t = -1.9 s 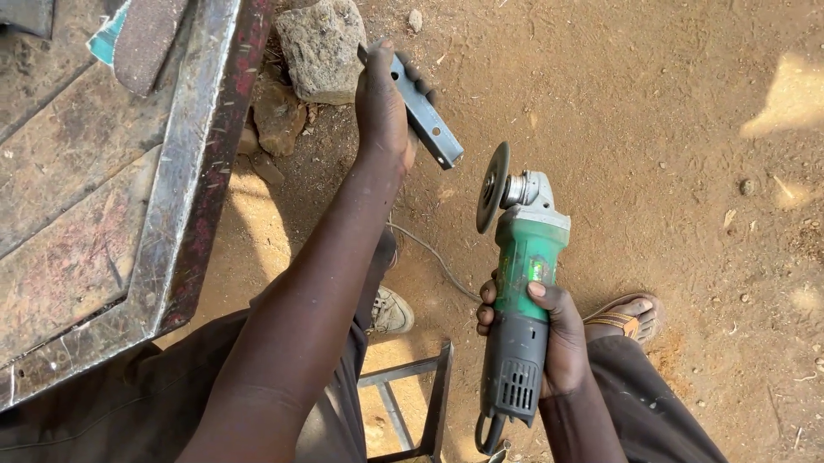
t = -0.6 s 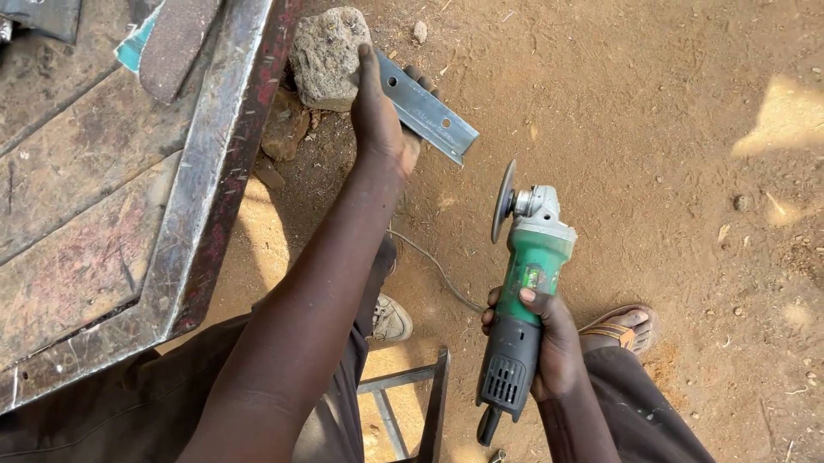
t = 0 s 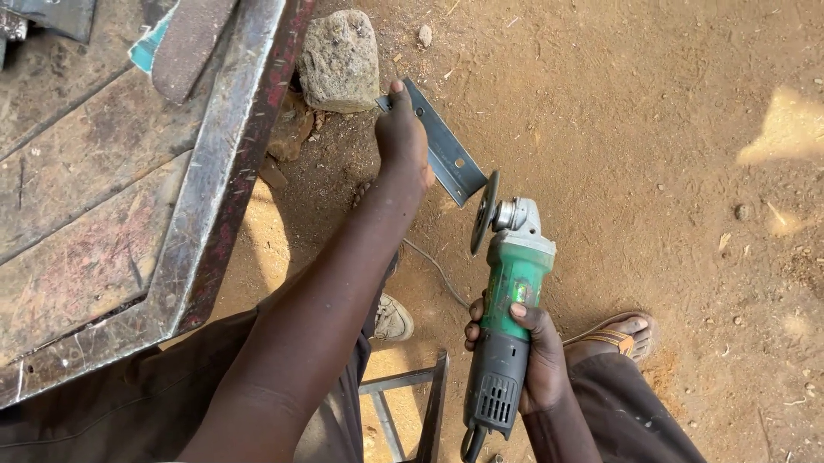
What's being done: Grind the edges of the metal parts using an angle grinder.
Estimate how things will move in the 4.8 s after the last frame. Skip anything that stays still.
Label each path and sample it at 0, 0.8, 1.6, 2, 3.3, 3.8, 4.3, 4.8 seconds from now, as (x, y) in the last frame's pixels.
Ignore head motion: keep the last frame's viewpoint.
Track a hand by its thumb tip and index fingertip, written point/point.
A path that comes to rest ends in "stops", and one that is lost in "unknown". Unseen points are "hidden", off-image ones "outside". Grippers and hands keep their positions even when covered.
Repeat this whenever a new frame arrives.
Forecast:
green angle grinder: (511, 306) (508, 300) (543, 283) (555, 273) (561, 275) (565, 276) (563, 275) (571, 275)
steel angle bracket with holes: (435, 141) (433, 136) (438, 138) (450, 143) (473, 113) (483, 121) (479, 130) (480, 129)
left hand: (394, 83)/(422, 109) (386, 87)/(409, 103) (395, 95)/(404, 107) (414, 96)/(422, 111) (448, 70)/(458, 96) (462, 79)/(469, 107) (475, 86)/(471, 112) (468, 87)/(467, 108)
right hand: (513, 308)/(484, 304) (496, 306)/(501, 291) (516, 296)/(550, 291) (523, 288)/(560, 277) (539, 292)/(556, 268) (541, 295)/(562, 269) (534, 295)/(568, 280) (537, 296)/(582, 286)

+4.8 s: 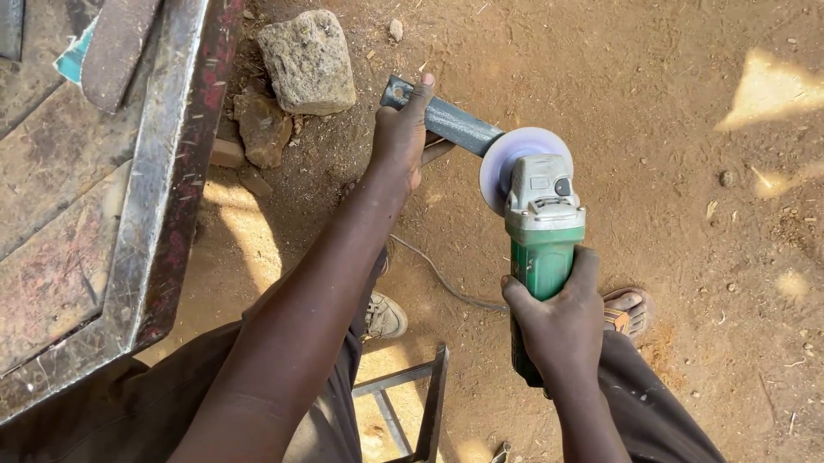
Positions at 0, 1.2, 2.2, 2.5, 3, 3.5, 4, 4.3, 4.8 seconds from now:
green angle grinder: (542, 257) (566, 269) (600, 236) (590, 231) (570, 243) (571, 246) (563, 240) (561, 244) (573, 249)
steel angle bracket with holes: (445, 120) (472, 178) outside outside stops
steel angle bracket with holes: hidden hidden hidden hidden hidden hidden outside outside (471, 152)
left hand: (424, 77)/(428, 100) (483, 123)/(486, 138) outside outside outside outside outside outside (452, 98)/(460, 109)
right hand: (510, 281)/(554, 268) (542, 266)/(572, 265) (600, 221)/(588, 215) (590, 219)/(580, 211) (573, 228)/(562, 218) (573, 230)/(566, 214) (568, 223)/(550, 221) (568, 226)/(555, 219) (566, 231)/(560, 232)

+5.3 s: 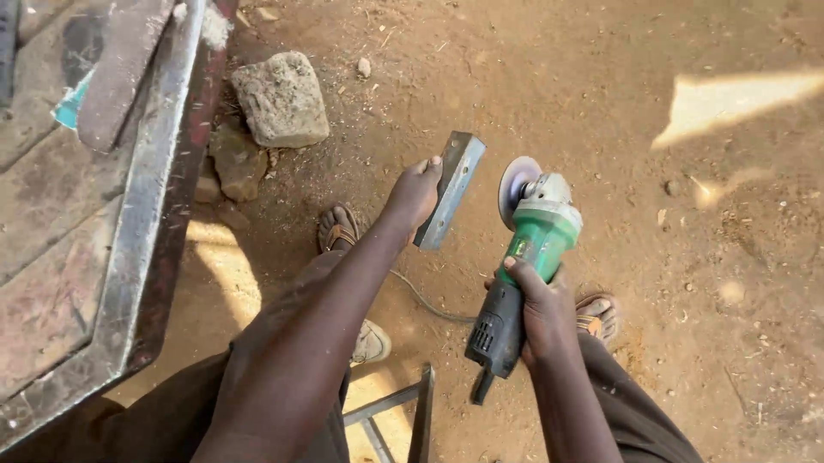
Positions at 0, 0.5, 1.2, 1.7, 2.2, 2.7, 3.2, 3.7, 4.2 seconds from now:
green angle grinder: (524, 268) (517, 270) (530, 268) (529, 274) (541, 282) (529, 279) stops
steel angle bracket with holes: (449, 190) (452, 201) (458, 215) (456, 211) (462, 201) (456, 200) (457, 196) (467, 209) (467, 194)
left hand: (437, 159)/(450, 179) (445, 167)/(455, 189) (451, 176)/(460, 203) (450, 174)/(461, 196) (456, 190)/(465, 184) (451, 174)/(457, 198) (447, 164)/(438, 207) (460, 172)/(442, 214) (455, 168)/(439, 203)
right hand: (503, 261)/(524, 260) (495, 267)/(521, 267) (503, 272)/(543, 267) (509, 273)/(541, 273) (514, 270)/(543, 277) (503, 277)/(541, 275) (501, 277)/(540, 274) (497, 283)/(539, 273) (502, 284)/(540, 274)

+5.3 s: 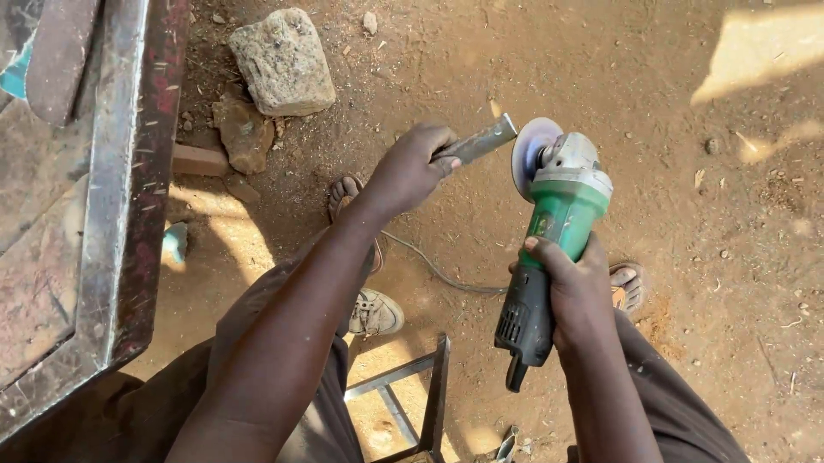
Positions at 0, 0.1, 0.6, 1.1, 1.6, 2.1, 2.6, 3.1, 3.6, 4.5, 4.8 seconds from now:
green angle grinder: (551, 244) (551, 242) (572, 245) (534, 244) (535, 246) (536, 246) (551, 246) (549, 252) (542, 243) (565, 248) (579, 242)
steel angle bracket with holes: (470, 145) (463, 150) (420, 138) (450, 145) (461, 162) (463, 157) (463, 157) (457, 154) (472, 167) (453, 156) (438, 143)
left hand: (451, 156)/(453, 158) (456, 150)/(458, 147) (424, 112)/(427, 121) (424, 102)/(438, 133) (450, 126)/(455, 156) (444, 117)/(453, 149) (444, 115)/(452, 152) (435, 108)/(443, 146) (458, 142)/(456, 169) (452, 144)/(447, 149) (415, 141)/(425, 127)
right hand: (526, 237)/(553, 234) (528, 237)/(553, 234) (554, 236)/(574, 232) (512, 247)/(533, 231) (514, 251)/(531, 233) (512, 255)/(531, 237) (547, 248)/(527, 244) (547, 256)/(520, 252) (509, 249)/(561, 237) (540, 236)/(576, 239) (546, 228)/(582, 237)

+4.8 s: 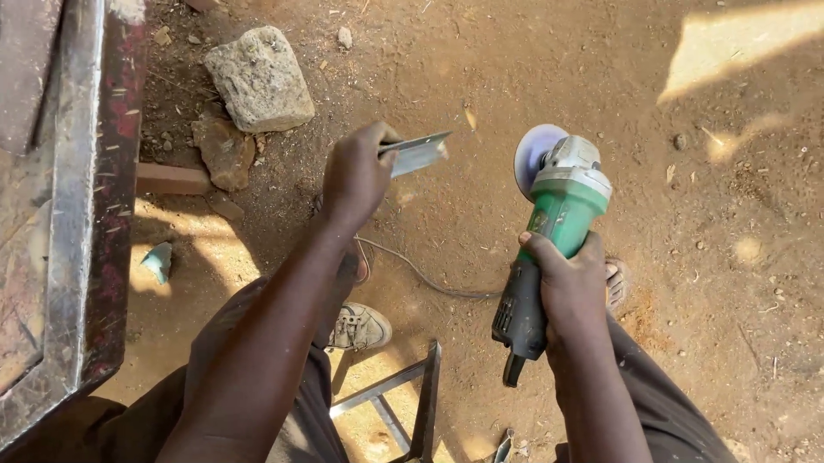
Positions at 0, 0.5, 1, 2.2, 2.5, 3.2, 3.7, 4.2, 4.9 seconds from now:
green angle grinder: (551, 244) (549, 246) (510, 238) (471, 277) (469, 274) (471, 275) (582, 241) (594, 239) (540, 245)
steel angle bracket with holes: (412, 154) (390, 116) (363, 151) (345, 140) (349, 147) (341, 139) (366, 144) (390, 160) (455, 172)
left hand: (389, 153)/(398, 139) (354, 92)/(355, 88) (244, 97)/(321, 100) (217, 94)/(293, 93) (224, 95)/(304, 98) (220, 99)/(286, 89) (265, 85)/(371, 96) (373, 84)/(412, 118) (442, 143)/(432, 176)
right hand: (519, 232)/(555, 239) (525, 236)/(551, 236) (484, 263)/(530, 238) (466, 289)/(453, 272) (461, 291)/(460, 261) (465, 284)/(463, 265) (579, 240)/(549, 244) (597, 235)/(567, 238) (513, 245)/(552, 238)

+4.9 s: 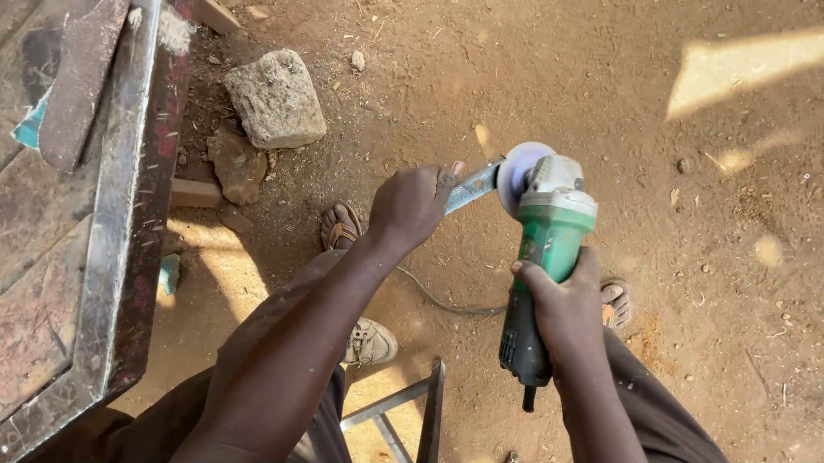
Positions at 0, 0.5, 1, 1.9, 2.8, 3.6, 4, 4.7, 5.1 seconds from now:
green angle grinder: (546, 264) (555, 265) (525, 267) (525, 264) (536, 266) (525, 266) (527, 265) stops
steel angle bracket with holes: (463, 190) (445, 165) (446, 181) (455, 187) (453, 162) (456, 164) stops
left hand: (451, 163)/(440, 194) (408, 129)/(428, 168) (425, 147)/(433, 180) (433, 153)/(442, 191) (430, 138)/(450, 165) (436, 140)/(451, 168) (435, 141)/(448, 171) (435, 142)/(455, 156) (434, 144)/(454, 163)
right hand: (520, 263)/(558, 256) (535, 265)/(551, 257) (512, 275)/(517, 256) (506, 276)/(520, 255) (548, 274)/(508, 262) (535, 274)/(502, 259) (536, 274)/(502, 260) (539, 272)/(506, 261) (538, 272)/(504, 268)

